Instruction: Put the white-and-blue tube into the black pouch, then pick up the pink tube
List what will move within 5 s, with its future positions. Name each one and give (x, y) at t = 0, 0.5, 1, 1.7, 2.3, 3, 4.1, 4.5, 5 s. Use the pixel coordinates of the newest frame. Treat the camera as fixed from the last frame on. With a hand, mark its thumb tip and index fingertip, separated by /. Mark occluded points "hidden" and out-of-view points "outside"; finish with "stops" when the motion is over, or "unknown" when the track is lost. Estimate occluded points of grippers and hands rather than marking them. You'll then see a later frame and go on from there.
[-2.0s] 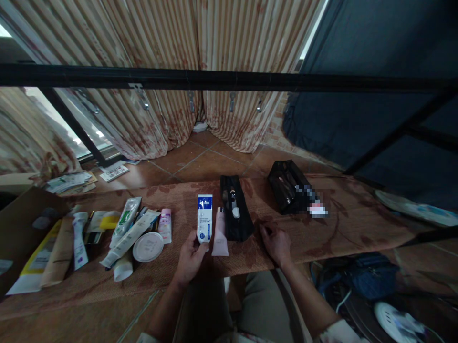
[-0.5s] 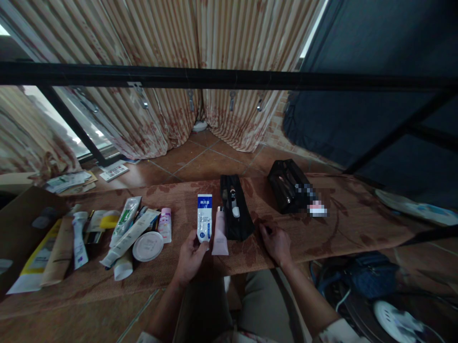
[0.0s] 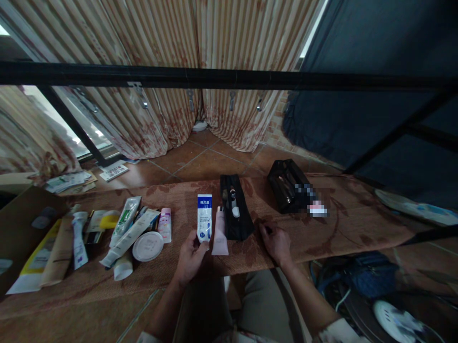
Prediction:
left hand: (207, 242)/(206, 237) (207, 242)/(206, 238) (208, 242)/(207, 239) (207, 242)/(207, 237) (208, 241)/(207, 238) (208, 242)/(207, 237) (200, 243)/(200, 245) (208, 242)/(204, 239) (207, 240)/(201, 233)

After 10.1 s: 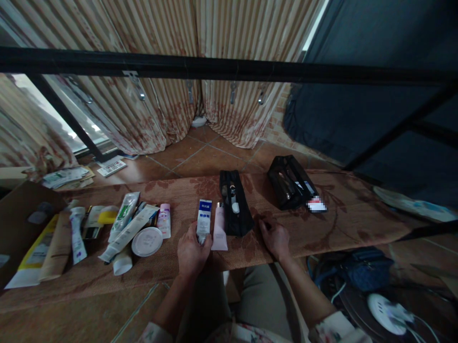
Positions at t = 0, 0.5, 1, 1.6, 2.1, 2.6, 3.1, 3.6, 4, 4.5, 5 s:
white-and-blue tube: (204, 220) (204, 220) (203, 220) (202, 219) (202, 220) (199, 219) (201, 219) (194, 217) (190, 213) stops
left hand: (207, 235)/(200, 225) (208, 235)/(200, 225) (203, 234)/(195, 223) (201, 234)/(195, 226) (199, 235)/(194, 228) (198, 236)/(192, 228) (192, 234)/(190, 225) (196, 235)/(187, 220) (194, 234)/(192, 225) stops

